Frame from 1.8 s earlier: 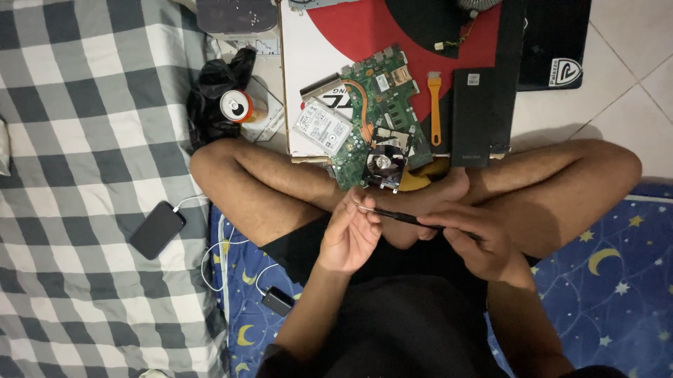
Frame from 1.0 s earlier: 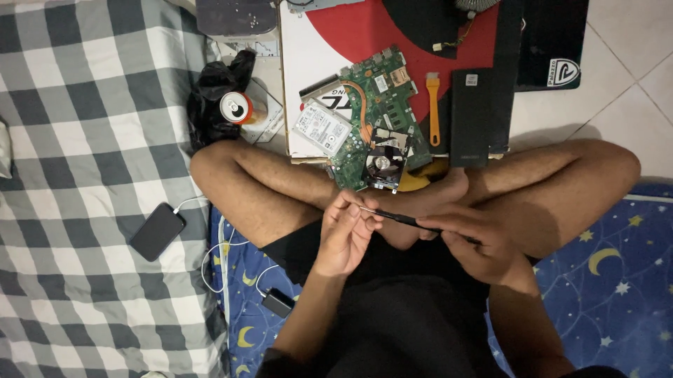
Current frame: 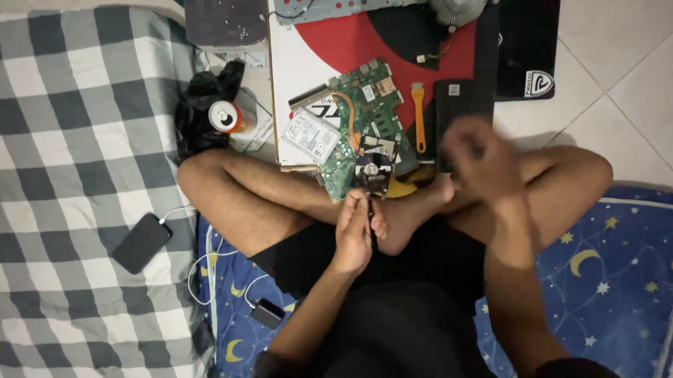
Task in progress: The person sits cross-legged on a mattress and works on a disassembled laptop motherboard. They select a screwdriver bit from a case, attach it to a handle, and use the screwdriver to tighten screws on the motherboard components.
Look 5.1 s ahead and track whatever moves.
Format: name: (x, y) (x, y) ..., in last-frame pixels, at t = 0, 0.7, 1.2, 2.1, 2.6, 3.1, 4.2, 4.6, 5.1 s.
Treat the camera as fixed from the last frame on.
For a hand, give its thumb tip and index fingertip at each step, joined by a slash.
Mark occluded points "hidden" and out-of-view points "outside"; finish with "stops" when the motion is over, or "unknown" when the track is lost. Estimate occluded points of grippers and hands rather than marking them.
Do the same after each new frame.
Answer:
black precision screwdriver: (371, 223) (379, 221) (384, 219) (397, 226) (421, 246) (416, 244) hidden hidden hidden
black screwdriver bit case: (453, 122) (457, 137) (443, 209) (423, 217) (416, 212) (427, 212) (425, 199) (425, 199) (416, 205)
left hand: (362, 198)/(368, 198) (375, 203)/(378, 206) (383, 202)/(386, 206) (397, 211)/(401, 212) (423, 238)/(422, 240) (419, 235)/(416, 236) stops
right hand: (446, 136)/(451, 125) (445, 116)/(471, 90) (418, 217)/(451, 195) (421, 222)/(418, 212) (440, 198)/(444, 201) (457, 194)/(456, 199) (467, 183)/(465, 175) (461, 185)/(462, 180) (441, 187)/(448, 181)

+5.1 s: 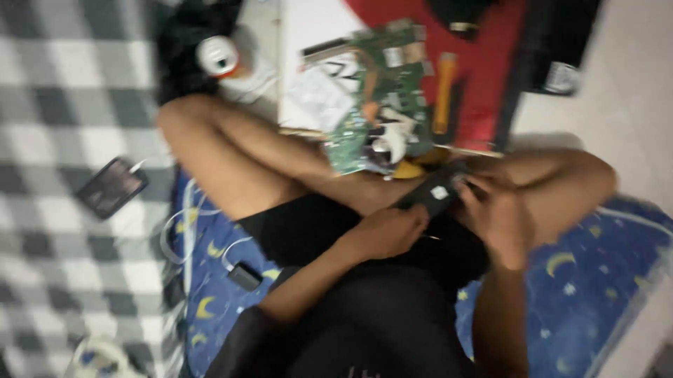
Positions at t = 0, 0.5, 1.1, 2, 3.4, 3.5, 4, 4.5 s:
black precision screwdriver: hidden (417, 232) (421, 235) (428, 221) (411, 222) (413, 222) (418, 217) (424, 227)
left hand: (421, 225)/(415, 227) (421, 225)/(418, 222) (425, 228)/(422, 227) (438, 208)/(440, 210) (414, 208)/(416, 213) (416, 208)/(419, 213) (417, 207)/(421, 210) (421, 216)/(423, 216)
right hand: (455, 178)/(462, 172) (454, 183)/(467, 174) (473, 177)/(474, 175) (453, 220)/(450, 210) (466, 187)/(471, 183) (465, 187)/(476, 180) (447, 213)/(441, 203) (438, 224)/(428, 224)

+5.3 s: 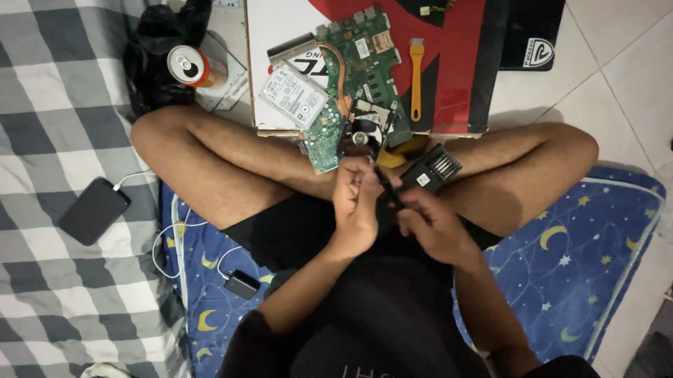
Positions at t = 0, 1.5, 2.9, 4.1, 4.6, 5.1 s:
black precision screwdriver: (389, 190) (448, 193) (396, 194) (403, 182) (405, 182) (398, 186)
left hand: (369, 173)/(375, 172) (376, 184)/(380, 180) (377, 175)/(381, 173) (368, 166)/(368, 146) (366, 163)/(363, 140) (373, 177)/(376, 168)
right hand: (404, 209)/(396, 206) (461, 189)/(452, 188) (410, 204)/(398, 171) (407, 192)/(393, 169) (410, 189)/(396, 166) (401, 197)/(385, 172)

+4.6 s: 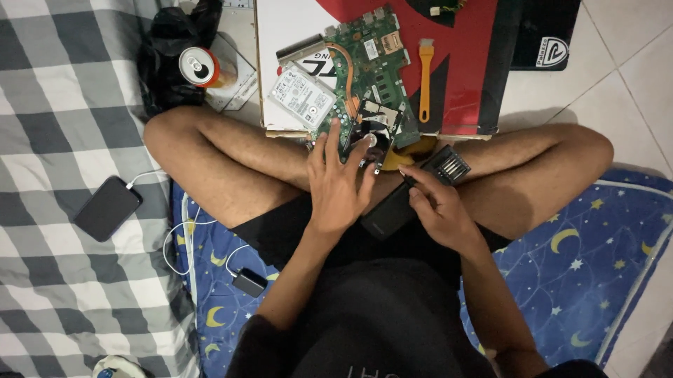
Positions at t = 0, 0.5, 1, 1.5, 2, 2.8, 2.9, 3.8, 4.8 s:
black precision screwdriver: (411, 183) (405, 187) (399, 193) (412, 184) (414, 156) (395, 133) (395, 131) (380, 129) hidden
opened hard drive with shiny platter: (371, 136) (371, 136) (371, 136) (371, 136) (371, 139) (372, 138) (372, 138) (372, 139) (365, 149)
left hand: (372, 164)/(369, 141) (379, 178)/(382, 169) (377, 187)/(377, 189) (386, 179)/(375, 176) (375, 154)/(372, 147) (370, 140)/(368, 136) (370, 141)/(367, 138) (368, 142)/(367, 137) (373, 147)/(367, 137)
right hand: (416, 190)/(403, 168) (408, 198)/(391, 173) (405, 201)/(380, 184) (404, 184)/(403, 169) (416, 158)/(407, 145) (390, 131)/(386, 128) (389, 130)/(384, 127) (375, 120)/(380, 129) (366, 127)/(378, 135)

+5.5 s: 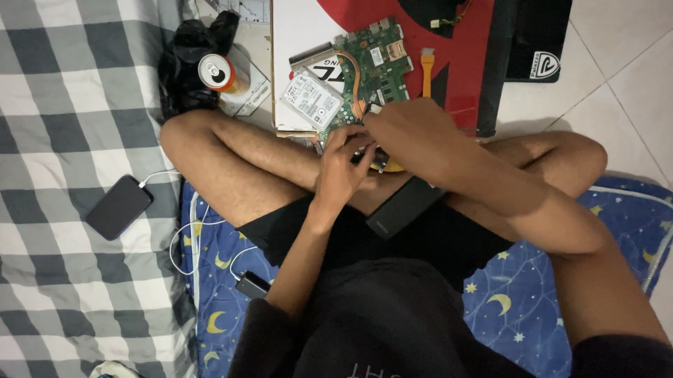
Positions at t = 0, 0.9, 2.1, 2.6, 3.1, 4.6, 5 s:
black precision screwdriver: hidden hidden (430, 140) (437, 152) (430, 159) (428, 168) (439, 165)
left hand: (377, 144)/(373, 139) (378, 144)/(373, 139) (328, 145)/(331, 135) (357, 156)/(358, 144) (383, 162)/(382, 150) (380, 173)/(382, 154) (371, 162)/(366, 153)
right hand: (371, 131)/(386, 133) (371, 140)/(391, 135) (423, 146)/(423, 140) (427, 154)/(426, 144) (428, 158)/(427, 149) (427, 169)/(425, 157) (441, 162)/(437, 153)

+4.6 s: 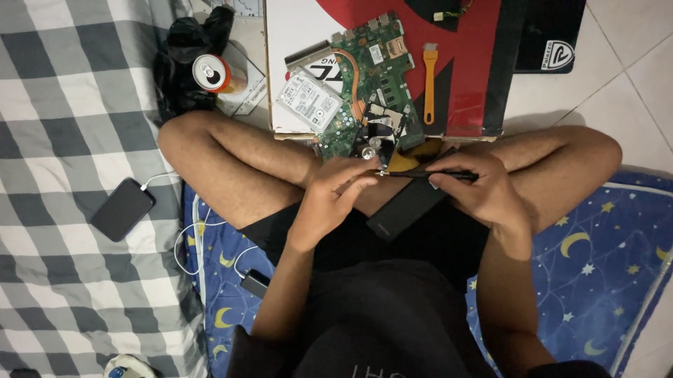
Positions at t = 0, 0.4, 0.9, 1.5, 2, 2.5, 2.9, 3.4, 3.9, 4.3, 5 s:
black precision screwdriver: (429, 174) (442, 169) (439, 161) (441, 162) (433, 164) (436, 156) (428, 156) (410, 129) (400, 132) (397, 132) (393, 133)
left hand: (379, 180)/(381, 161) (370, 167)/(366, 157) (374, 166)/(371, 147) (375, 165)/(372, 141) (382, 162)/(381, 154) (381, 160)/(380, 153) (387, 160)/(382, 149) (373, 153)/(369, 141) (371, 154)/(372, 147) stops
right hand: (429, 174)/(427, 161) (444, 166)/(440, 156) (447, 161)/(445, 152) (449, 158)/(445, 151) (435, 158)/(437, 157) (425, 150)/(432, 143) (414, 155)/(420, 151) (403, 122)/(405, 124) (386, 133)/(388, 127) (383, 135)/(384, 127) (381, 135)/(381, 126)

